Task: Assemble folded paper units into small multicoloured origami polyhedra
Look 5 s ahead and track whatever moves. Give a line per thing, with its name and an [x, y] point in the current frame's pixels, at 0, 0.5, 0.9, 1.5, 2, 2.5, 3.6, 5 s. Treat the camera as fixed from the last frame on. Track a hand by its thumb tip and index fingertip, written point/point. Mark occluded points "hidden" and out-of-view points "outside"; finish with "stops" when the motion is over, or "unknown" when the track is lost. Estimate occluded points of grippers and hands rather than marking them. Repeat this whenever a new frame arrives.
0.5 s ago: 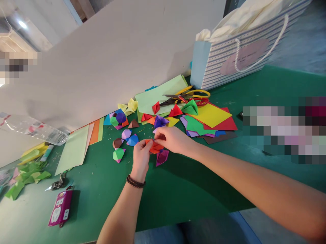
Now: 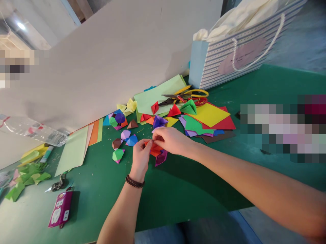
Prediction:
purple and orange origami polyhedron: [155, 148] [152, 146] [151, 145] [153, 142] [154, 139] [153, 136] [152, 141] [152, 141]
left hand: [152, 140]/[154, 142] [150, 141]/[153, 140] [149, 141]/[153, 141] [150, 142]/[154, 138] [153, 144]/[156, 136] [147, 139]/[148, 133] [154, 142]/[156, 140] [147, 146]/[146, 137]
right hand: [156, 140]/[156, 143] [156, 139]/[159, 143] [155, 139]/[155, 143] [156, 140]/[152, 144] [158, 138]/[158, 145] [159, 133]/[156, 129] [155, 138]/[157, 136] [161, 135]/[158, 132]

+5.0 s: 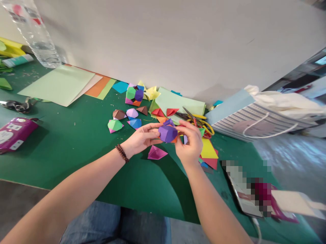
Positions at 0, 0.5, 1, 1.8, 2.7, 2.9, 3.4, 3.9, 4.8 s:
purple and orange origami polyhedron: [168, 133] [167, 132] [156, 130] [126, 131] stops
magenta folded paper unit: [156, 153] [156, 153] [156, 153] [156, 153] [156, 153] [156, 153] [159, 147] [156, 140] [159, 151]
left hand: [161, 134]/[162, 126] [162, 137]/[164, 125] [162, 139]/[159, 122] [127, 135]/[129, 122] [150, 143]/[156, 138] [155, 147]/[158, 144] [158, 154]/[158, 148] [157, 144]/[153, 133] [158, 154]/[159, 144]
right hand: [176, 134]/[176, 129] [175, 133]/[175, 129] [164, 133]/[161, 127] [170, 128]/[166, 122] [183, 128]/[178, 122] [177, 141]/[169, 138] [161, 143]/[160, 145] [158, 142]/[155, 131] [177, 116]/[171, 110]

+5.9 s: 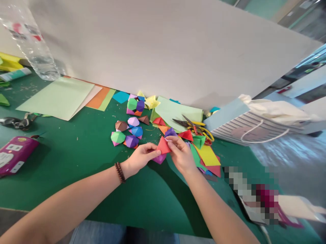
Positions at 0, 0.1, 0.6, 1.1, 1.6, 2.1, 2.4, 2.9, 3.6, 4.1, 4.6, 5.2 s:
magenta folded paper unit: [159, 159] [159, 159] [158, 156] [174, 147] [182, 142] [172, 144] [171, 142] [167, 150] [160, 161] [159, 155] stops
red folded paper unit: [164, 146] [163, 146] [161, 144] [159, 142] [161, 145] [166, 149] [167, 148] [165, 148] [161, 151] [184, 138] [202, 134] [186, 136]
left hand: [164, 151]/[161, 153] [163, 151]/[160, 154] [157, 145]/[155, 150] [157, 146]/[155, 148] [158, 147]/[155, 149] [161, 151]/[161, 155] [162, 153]/[160, 156] [161, 152]/[157, 153] [162, 150]/[160, 158] [164, 152]/[160, 155] [165, 157]/[154, 154] [158, 159]/[162, 155]
right hand: [168, 142]/[166, 139] [167, 143]/[166, 139] [159, 162]/[161, 137] [178, 153]/[176, 140] [187, 144]/[187, 135] [180, 146]/[173, 136] [168, 155]/[169, 139] [167, 154]/[166, 141] [161, 157]/[160, 145] [185, 141]/[188, 133] [209, 134]/[204, 128] [190, 135]/[188, 130]

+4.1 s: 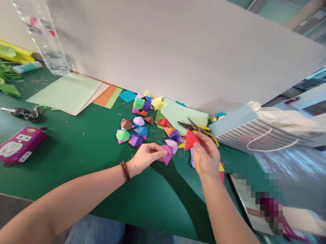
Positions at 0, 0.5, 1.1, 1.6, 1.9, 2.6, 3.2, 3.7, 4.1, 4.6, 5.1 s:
magenta folded paper unit: [167, 154] [168, 157] [165, 156] [165, 154] [166, 156] [163, 152] [163, 151] [159, 151] stops
red folded paper unit: [191, 140] [210, 137] [193, 138] [204, 139] [205, 140] [205, 137] [179, 141] [194, 142] [183, 146] [172, 146] [181, 149]
dark purple folded paper unit: [176, 136] [176, 136] [176, 136] [176, 136] [176, 136] [176, 136] [176, 136] [176, 136] [174, 151] [166, 144] [166, 145]
left hand: [171, 152]/[166, 155] [172, 157]/[160, 154] [163, 159]/[167, 155] [158, 155]/[168, 154] [156, 156]/[166, 152] [157, 154]/[166, 153] [163, 159]/[169, 157] [164, 152]/[167, 140] [169, 153]/[168, 153] [163, 143]/[162, 147] [163, 143]/[161, 147]
right hand: [193, 143]/[196, 135] [218, 137]/[213, 131] [197, 137]/[195, 133] [214, 137]/[201, 132] [216, 137]/[202, 133] [214, 136]/[204, 132] [181, 140]/[181, 136] [198, 137]/[190, 136] [189, 142]/[182, 138] [175, 150]/[174, 141] [183, 154]/[186, 144]

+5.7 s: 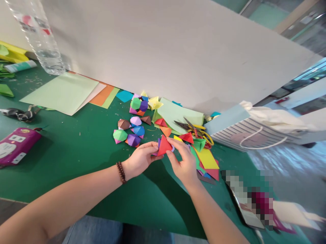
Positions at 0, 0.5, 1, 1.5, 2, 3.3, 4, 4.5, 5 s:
red folded paper unit: [165, 146] [167, 149] [168, 153] [170, 158] [170, 160] [154, 152] [159, 151] [167, 144] [154, 136]
dark purple folded paper unit: [159, 144] [160, 146] [160, 149] [172, 151] [170, 148] [167, 150] [184, 153] [181, 153] [175, 147]
left hand: [161, 148]/[160, 149] [161, 145]/[156, 152] [168, 154]/[168, 154] [168, 160]/[167, 159] [163, 155]/[163, 155] [156, 153]/[153, 153] [164, 142]/[159, 148] [162, 152]/[157, 156] [156, 147]/[154, 141]
right hand: [168, 150]/[167, 140] [170, 152]/[171, 146] [166, 161]/[172, 151] [174, 157]/[176, 137] [169, 151]/[167, 139] [161, 150]/[158, 143] [167, 147]/[165, 135] [167, 147]/[164, 136] [168, 149]/[167, 156]

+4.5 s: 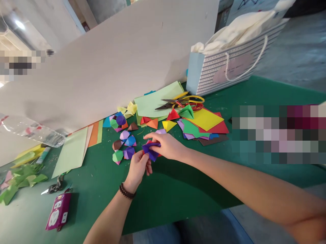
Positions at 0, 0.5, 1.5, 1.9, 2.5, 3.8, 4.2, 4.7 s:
red folded paper unit: [150, 143] [134, 146] [143, 146] [144, 141] [144, 142] [145, 148] stops
dark purple folded paper unit: [152, 150] [140, 150] [148, 148] [148, 145] [148, 148] [151, 150] [151, 152] [152, 149]
left hand: [150, 153]/[149, 158] [142, 153]/[139, 149] [149, 150]/[147, 148] [152, 151]/[154, 159] [149, 149]/[147, 144] [147, 152]/[148, 150] [147, 147]/[150, 149] [144, 146]/[148, 145]
right hand: [151, 146]/[143, 139] [149, 150]/[154, 154] [151, 150]/[153, 153] [150, 145]/[153, 150] [150, 148]/[153, 152] [153, 148]/[149, 142] [153, 150]/[150, 147] [154, 149]/[149, 144]

